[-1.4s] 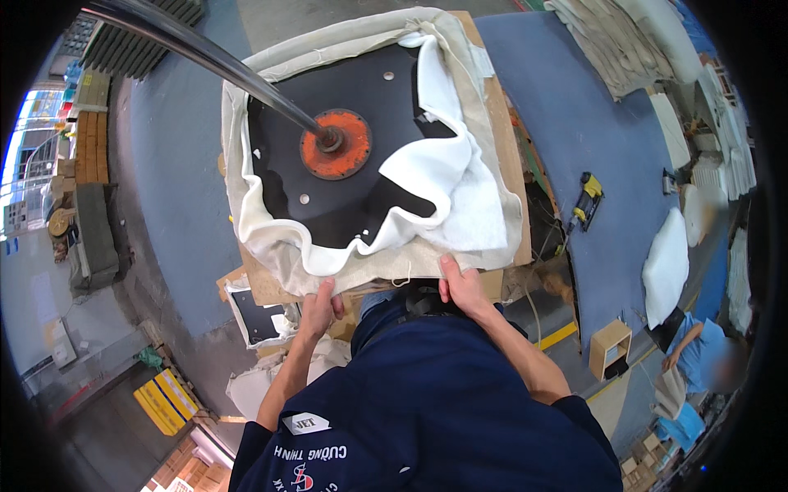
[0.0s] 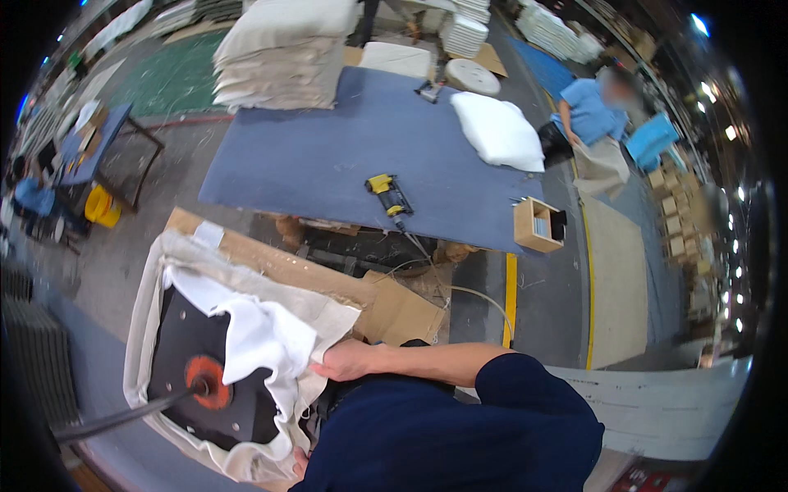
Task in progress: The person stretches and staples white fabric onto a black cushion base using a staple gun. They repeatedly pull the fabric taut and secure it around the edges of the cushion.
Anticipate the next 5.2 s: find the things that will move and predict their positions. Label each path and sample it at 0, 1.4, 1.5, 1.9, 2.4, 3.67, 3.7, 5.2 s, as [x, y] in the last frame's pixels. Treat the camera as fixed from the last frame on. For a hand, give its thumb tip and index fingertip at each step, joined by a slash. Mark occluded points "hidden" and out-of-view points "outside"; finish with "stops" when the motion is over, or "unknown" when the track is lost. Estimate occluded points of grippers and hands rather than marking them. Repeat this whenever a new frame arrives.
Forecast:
beige fabric cushion cover with white padding: [299, 375] [293, 354] [291, 357] [288, 368] [274, 295] stops
left hand: [293, 448]/[305, 455] [282, 422]/[273, 423] [285, 422]/[276, 422] [324, 441]/[309, 423] [300, 330]/[275, 308] [285, 330]/[257, 317] [285, 329]/[257, 316] [286, 328]/[257, 302]
right hand: [314, 368]/[325, 364] [328, 366]/[341, 367] [341, 366]/[351, 368] [423, 318]/[423, 320] [463, 284]/[461, 293] [490, 266]/[486, 274] [489, 266]/[486, 273] [670, 169]/[660, 172]

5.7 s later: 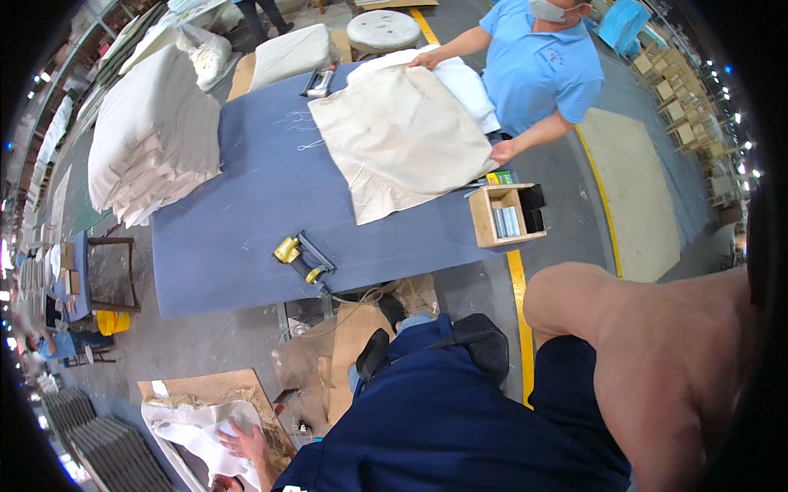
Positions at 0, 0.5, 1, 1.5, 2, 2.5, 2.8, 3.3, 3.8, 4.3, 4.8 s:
beige fabric cushion cover with white padding: [219, 430] [219, 430] [219, 430] [219, 430] [219, 430] [219, 430] [219, 430] [219, 430] [219, 430] [257, 455] [264, 453]
left hand: [255, 431]/[228, 420] [258, 433]/[230, 421] [259, 435]/[231, 422] [263, 440]/[233, 425] [255, 448]/[240, 434] [265, 452]/[251, 438] [263, 446]/[243, 434] [267, 436]/[245, 442] [274, 457]/[267, 448] outside outside

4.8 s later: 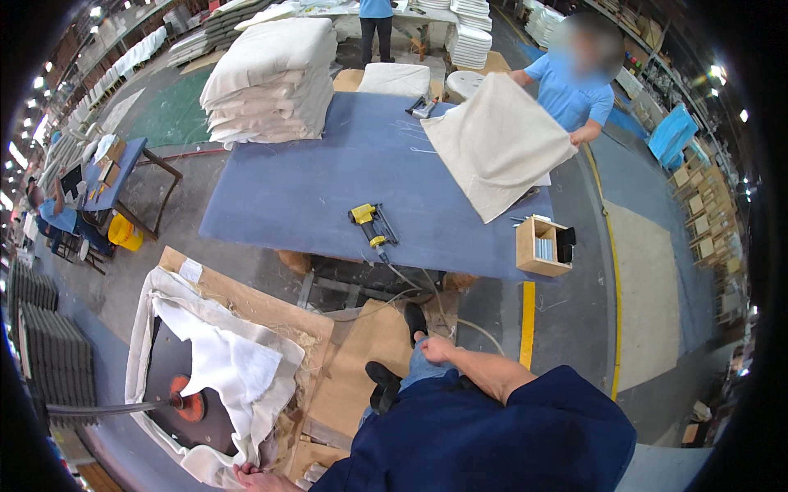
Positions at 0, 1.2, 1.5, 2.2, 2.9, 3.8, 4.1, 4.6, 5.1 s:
yellow and black staple gun: [372, 225] [372, 225] [372, 225] [372, 225] [372, 225] [375, 222] [369, 237] [371, 289] [253, 375]
beige fabric cushion cover with white padding: [252, 387] [264, 388] [270, 397] [270, 397] [230, 387] [220, 323] [222, 355] [222, 352] [190, 357]
left hand: [235, 472]/[233, 466] [241, 466]/[240, 458] [251, 474]/[250, 466] [300, 390]/[303, 386] [267, 352]/[251, 346] [255, 378]/[237, 375] [233, 397]/[222, 402] [232, 370]/[234, 364] [222, 382]/[210, 391]
right hand: [422, 349]/[419, 349] [384, 338]/[382, 337] [315, 305]/[311, 298] [294, 355]/[299, 355] [305, 287]/[300, 285] [369, 237]/[384, 220] [372, 248]/[382, 235] [373, 308]/[377, 288] [280, 393]/[261, 362]

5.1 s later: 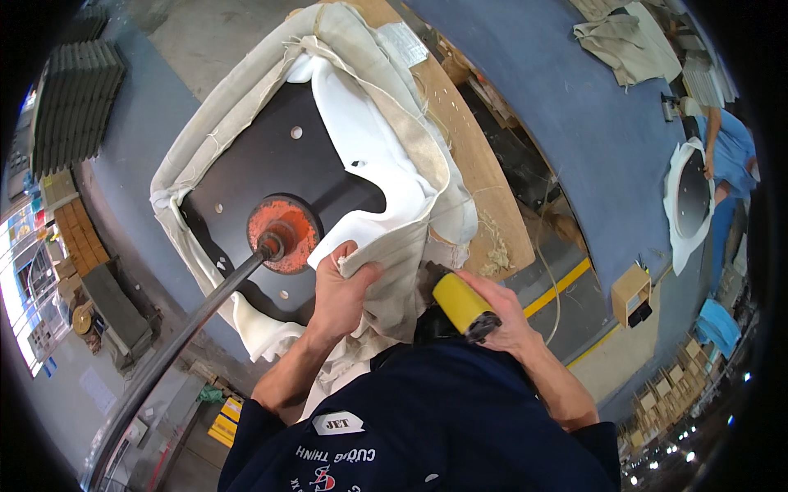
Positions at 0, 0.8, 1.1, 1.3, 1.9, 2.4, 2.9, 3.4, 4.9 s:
yellow and black staple gun: [461, 304] [441, 280] [452, 264] [454, 257] [471, 245] [469, 251] [448, 269] [403, 275] [481, 252]
beige fabric cushion cover with white padding: [392, 252] [384, 260] [381, 268] [384, 293] [395, 280] [349, 277] [382, 276] [374, 289] [394, 283]
left hand: [380, 265]/[357, 275] [355, 260]/[338, 261] [350, 264]/[338, 251] [365, 268]/[342, 246] [407, 230]/[376, 224] [410, 250]/[402, 244] [388, 218]/[370, 230] [389, 226]/[366, 240] [380, 237]/[360, 228]
right hand: [460, 322]/[462, 270] [449, 297]/[443, 247] [472, 272]/[449, 229] [468, 269]/[443, 227] [482, 248]/[463, 231] [478, 260]/[456, 226] [465, 282]/[445, 243] [437, 282]/[416, 243] [490, 263]/[468, 232]

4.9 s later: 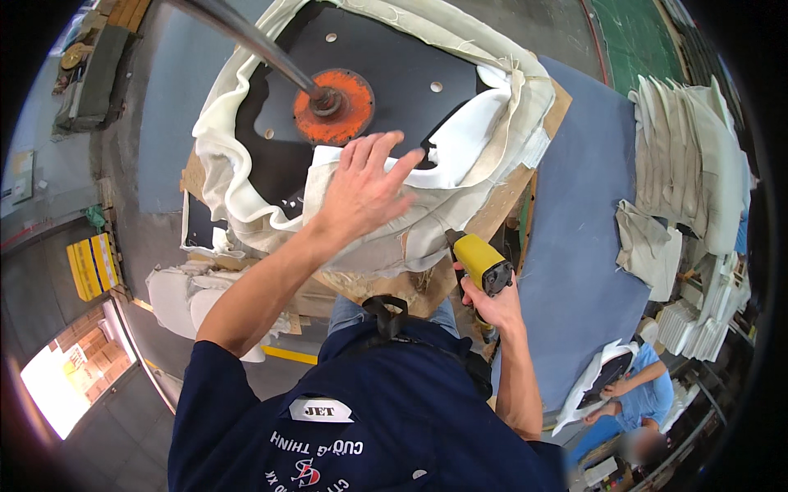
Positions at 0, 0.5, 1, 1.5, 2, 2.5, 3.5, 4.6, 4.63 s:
yellow and black staple gun: [480, 263] [455, 241] [439, 215] [449, 211] [467, 241] [443, 208] [508, 178] [485, 147] [487, 150]
beige fabric cushion cover with white padding: [388, 234] [372, 237] [336, 223] [330, 215] [336, 202] [326, 213] [336, 203] [338, 206] [339, 209]
left hand: [411, 191]/[406, 170] [412, 200]/[394, 188] [403, 200]/[386, 197] [395, 201]/[387, 194] [416, 193]/[406, 188] [410, 202]/[406, 196] [463, 156]/[444, 138] [432, 228]/[441, 187] [433, 227]/[441, 186]
right hand: [465, 283]/[466, 249] [444, 264]/[445, 218] [436, 239]/[436, 205] [446, 237]/[446, 217] [453, 262]/[454, 227] [440, 234]/[441, 194] [494, 196]/[495, 185] [481, 172]/[485, 175] [481, 172]/[485, 175]

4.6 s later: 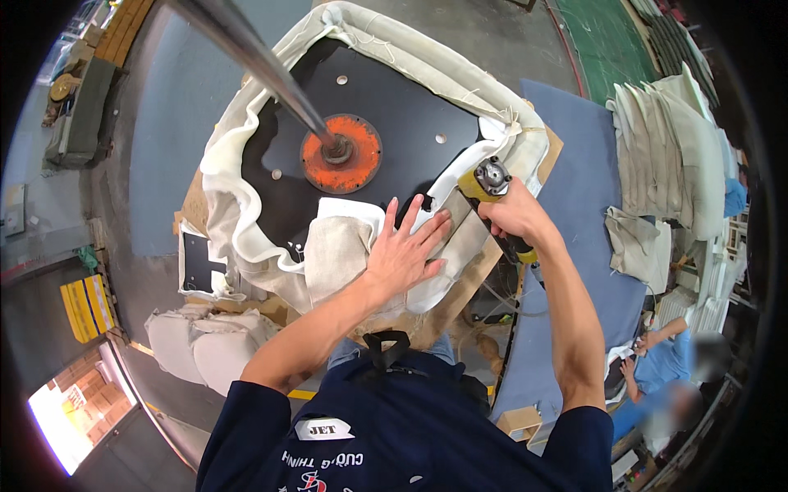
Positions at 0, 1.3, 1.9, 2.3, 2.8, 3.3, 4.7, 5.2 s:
yellow and black staple gun: [486, 184] [474, 234] [469, 244] [471, 249] [463, 299] [440, 309] [403, 278] [406, 274]
beige fabric cushion cover with white padding: [351, 252] [373, 264] [375, 264] [378, 264] [412, 249] [412, 235] [401, 222] [416, 215]
left hand: [441, 261]/[446, 222] [373, 242]/[369, 206] [371, 238]/[366, 210] [354, 234]/[330, 209] [401, 217]/[387, 212] [408, 236]/[403, 222] [395, 203]/[399, 186] [424, 195]/[432, 184]
right hand: [483, 206]/[486, 208] [464, 254]/[468, 246] [465, 266]/[462, 253] [466, 271]/[466, 253] [455, 318]/[456, 274] [426, 321]/[451, 280] [394, 313]/[431, 271] [399, 307]/[429, 269]

